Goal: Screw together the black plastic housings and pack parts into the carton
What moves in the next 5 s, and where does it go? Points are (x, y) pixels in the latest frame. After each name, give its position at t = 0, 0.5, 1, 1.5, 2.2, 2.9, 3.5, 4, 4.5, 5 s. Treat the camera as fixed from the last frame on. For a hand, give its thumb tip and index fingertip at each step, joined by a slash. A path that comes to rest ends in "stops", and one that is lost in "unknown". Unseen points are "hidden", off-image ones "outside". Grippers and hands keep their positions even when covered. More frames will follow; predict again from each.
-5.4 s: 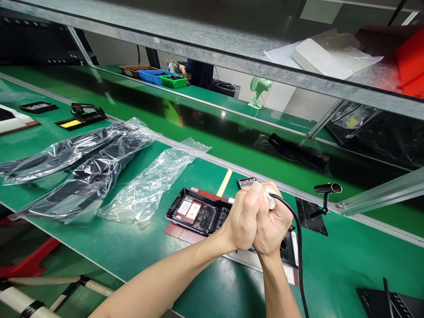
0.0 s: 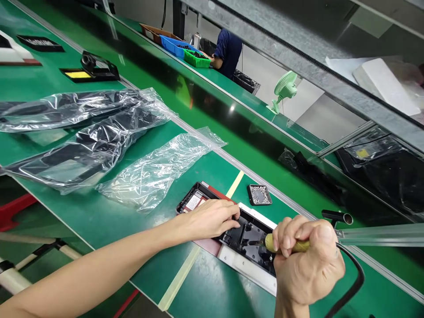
corded soldering iron with yellowish handle: (288, 244) (285, 243) (283, 247) (283, 246) (281, 246) stops
right hand: (320, 223)/(303, 242) (315, 226)/(303, 244) (315, 235)/(302, 250) (315, 235)/(300, 249) (312, 234)/(300, 250) (309, 232)/(297, 248) (310, 233)/(297, 249) (313, 235)/(299, 252) (313, 236)/(299, 251) (311, 235)/(297, 250)

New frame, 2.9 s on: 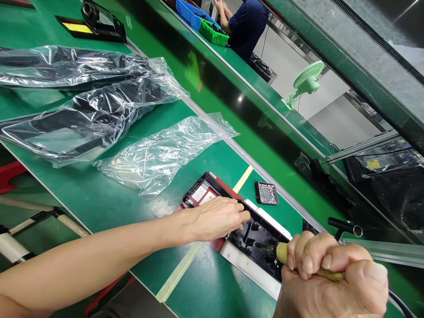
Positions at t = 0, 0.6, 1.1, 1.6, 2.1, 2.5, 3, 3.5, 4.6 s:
right hand: (344, 253)/(329, 270) (345, 254)/(329, 271) (349, 258)/(331, 276) (349, 258)/(332, 275) (346, 257)/(329, 272) (348, 257)/(329, 272) (350, 260)/(332, 275) (351, 260)/(334, 279) (351, 258)/(335, 280)

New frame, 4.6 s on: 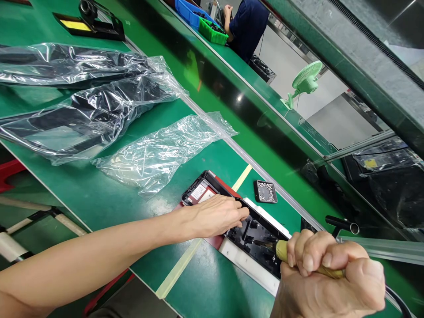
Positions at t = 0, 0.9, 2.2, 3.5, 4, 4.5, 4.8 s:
corded soldering iron with yellowish handle: (303, 259) (303, 258) (303, 259) (303, 258) (322, 252) (316, 251) (316, 244)
right hand: (347, 252)/(331, 273) (345, 254)/(332, 274) (343, 252)/(329, 272) (354, 261)/(335, 284) (375, 248)/(365, 265) (365, 242)/(356, 260) (368, 241)/(353, 254)

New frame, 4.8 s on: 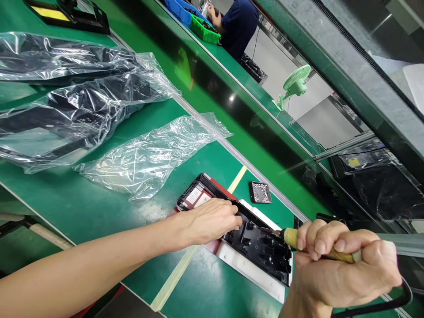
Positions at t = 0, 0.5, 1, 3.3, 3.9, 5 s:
corded soldering iron with yellowish handle: (311, 245) (303, 237) (306, 229) (326, 221) (331, 223) (324, 222)
left hand: (235, 224)/(233, 227) (236, 225)/(233, 227) (238, 227)/(235, 227) (334, 195)/(316, 226) (347, 198)/(343, 241) (330, 196)/(309, 221)
right hand: (358, 240)/(346, 253) (341, 226)/(334, 241) (348, 207)/(319, 226) (328, 209)/(307, 214) (316, 205)/(306, 213) unknown

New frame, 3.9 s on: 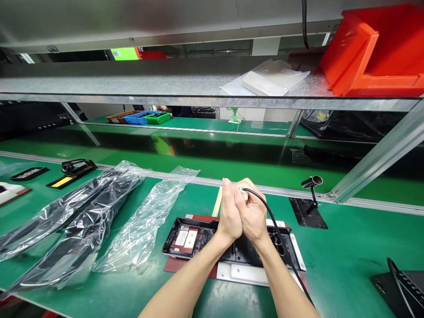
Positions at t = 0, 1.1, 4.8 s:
left hand: (228, 178)/(256, 202) (223, 182)/(239, 203) unknown

